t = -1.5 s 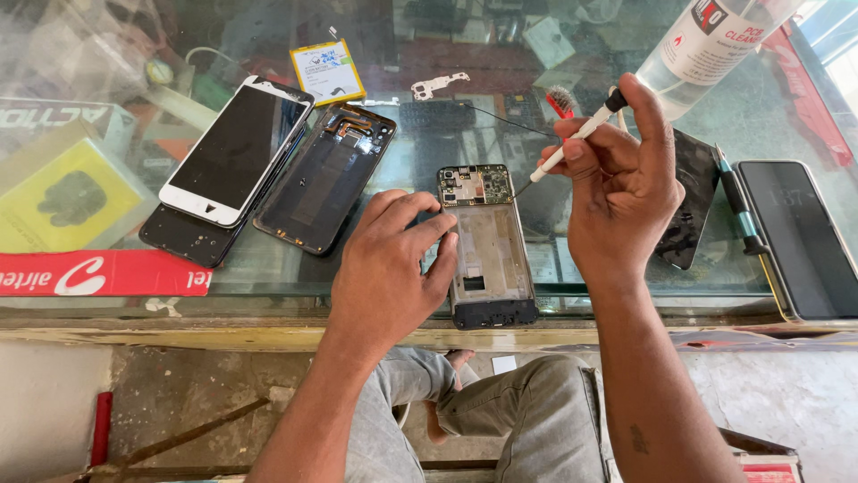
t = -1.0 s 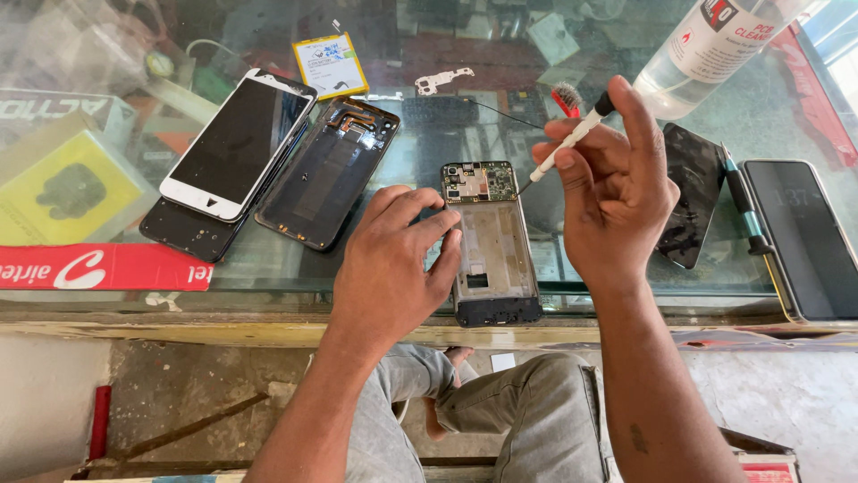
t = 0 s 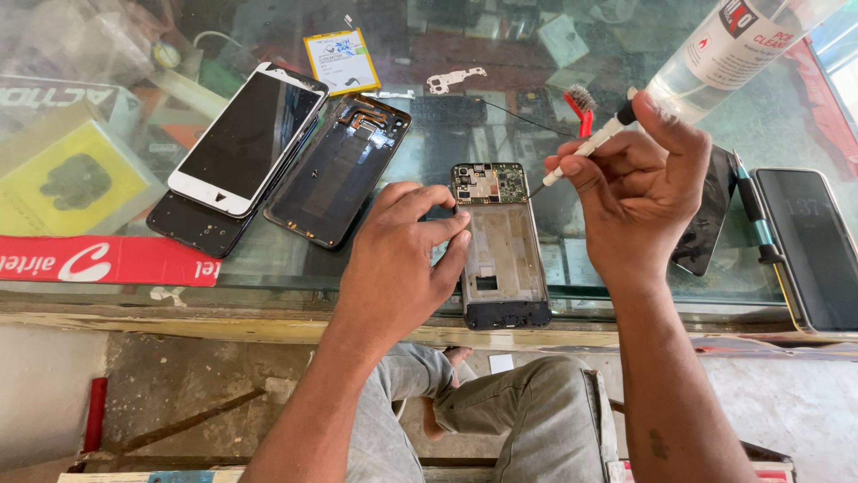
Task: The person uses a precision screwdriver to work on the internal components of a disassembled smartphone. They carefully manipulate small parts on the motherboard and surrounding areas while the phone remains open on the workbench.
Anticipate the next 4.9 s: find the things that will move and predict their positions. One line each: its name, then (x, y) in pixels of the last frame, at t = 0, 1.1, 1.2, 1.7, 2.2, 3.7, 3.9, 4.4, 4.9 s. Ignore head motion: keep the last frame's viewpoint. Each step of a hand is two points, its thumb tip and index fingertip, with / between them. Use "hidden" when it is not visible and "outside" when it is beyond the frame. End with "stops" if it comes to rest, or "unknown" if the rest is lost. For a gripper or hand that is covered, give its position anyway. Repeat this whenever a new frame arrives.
white precision screwdriver with black cap: (590, 145) (593, 152) (591, 151) (590, 151) (596, 155) (584, 155) (589, 155) (569, 162) (571, 156)
right hand: (568, 155)/(638, 114) (556, 164)/(643, 112) (552, 161)/(641, 109) (548, 170)/(637, 119) (566, 172)/(651, 124) (560, 167)/(628, 126) (570, 165)/(640, 125) (555, 179)/(606, 128) (550, 170)/(613, 126)

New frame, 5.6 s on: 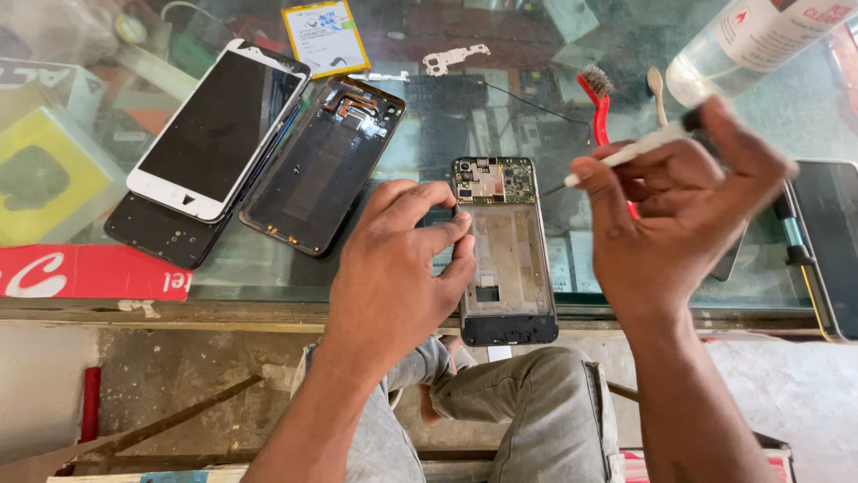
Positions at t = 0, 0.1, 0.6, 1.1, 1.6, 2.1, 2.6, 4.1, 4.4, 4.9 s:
white precision screwdriver with black cap: (627, 153) (751, 179) (552, 456) (557, 426) (555, 427) (553, 428) (548, 430) (660, 161) (647, 154) (634, 152)
open phone chassis with exposed motherboard: (503, 248) (503, 243) (429, 238) (428, 233) (423, 235) (452, 242) (589, 238) (498, 228) (491, 227) (491, 227)
left hand: (468, 239)/(467, 222) (463, 235)/(463, 220) (401, 232)/(417, 211) (403, 223)/(419, 212) (401, 225)/(418, 215) (440, 242)/(451, 230) (586, 280)/(576, 246) (470, 285)/(475, 251) (296, 210)/(301, 189) (280, 153)/(281, 154)
right hand: (614, 147)/(704, 117) (682, 175)/(790, 159) (540, 461)/(582, 422) (549, 436)/(578, 397) (545, 437)/(574, 398) (545, 436)/(573, 399) (539, 438)/(568, 399) (630, 159)/(631, 168) (625, 160)/(679, 118) (615, 169)/(709, 107)

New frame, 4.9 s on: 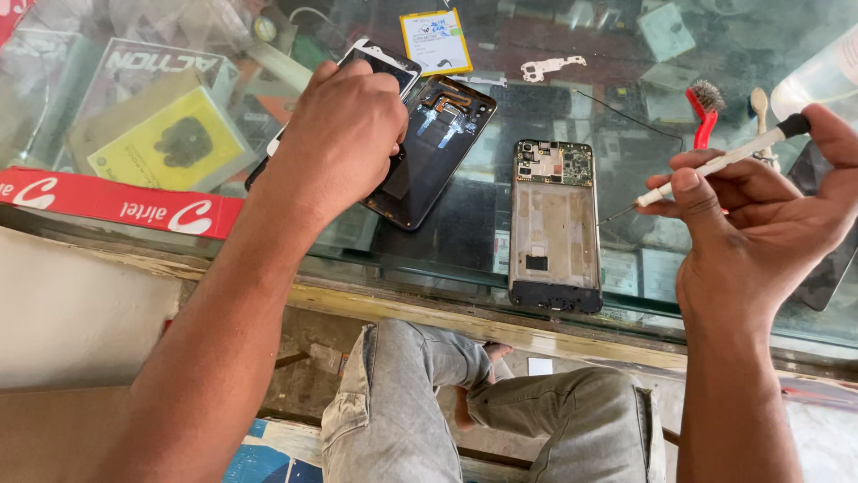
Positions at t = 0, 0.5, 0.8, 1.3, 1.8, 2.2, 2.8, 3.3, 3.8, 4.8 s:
white precision screwdriver with black cap: (711, 166) (715, 166) (718, 167) (682, 174) (681, 174) (680, 174) (681, 175) (674, 93) (587, 96) (589, 94)
left hand: (384, 138)/(384, 139) (413, 144)/(408, 143) (518, 169)/(506, 170) (547, 168)/(543, 178) (547, 172)/(543, 175) (520, 167)/(520, 167) (511, 167)/(518, 166) (542, 257)/(533, 237) (527, 254)/(532, 236) (522, 255)/(530, 237)
right hand: (690, 180)/(796, 129) (693, 177)/(800, 140) (693, 174)/(805, 135) (653, 183)/(751, 118) (650, 184)/(746, 118) (650, 184)/(744, 119) (651, 183)/(752, 118) (652, 99)/(742, 45) (568, 105)/(630, 47) (572, 104)/(633, 51)

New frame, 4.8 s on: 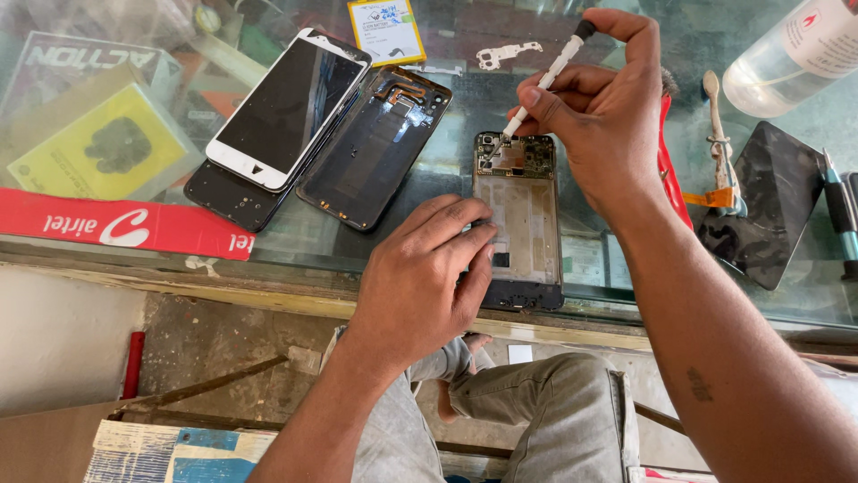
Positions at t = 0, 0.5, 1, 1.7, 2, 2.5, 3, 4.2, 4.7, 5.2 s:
white precision screwdriver with black cap: (546, 81) (541, 84) (544, 83) (556, 103) (560, 104) (561, 100) (561, 106) (559, 106) (562, 105) (562, 97)
right hand: (529, 91)/(588, 35) (528, 98)/(585, 37) (528, 95)/(586, 31) (532, 112)/(620, 55) (534, 115)/(624, 60) (537, 107)/(626, 56) (532, 114)/(625, 56) (534, 112)/(623, 58) (536, 111)/(629, 54) (539, 103)/(624, 52)

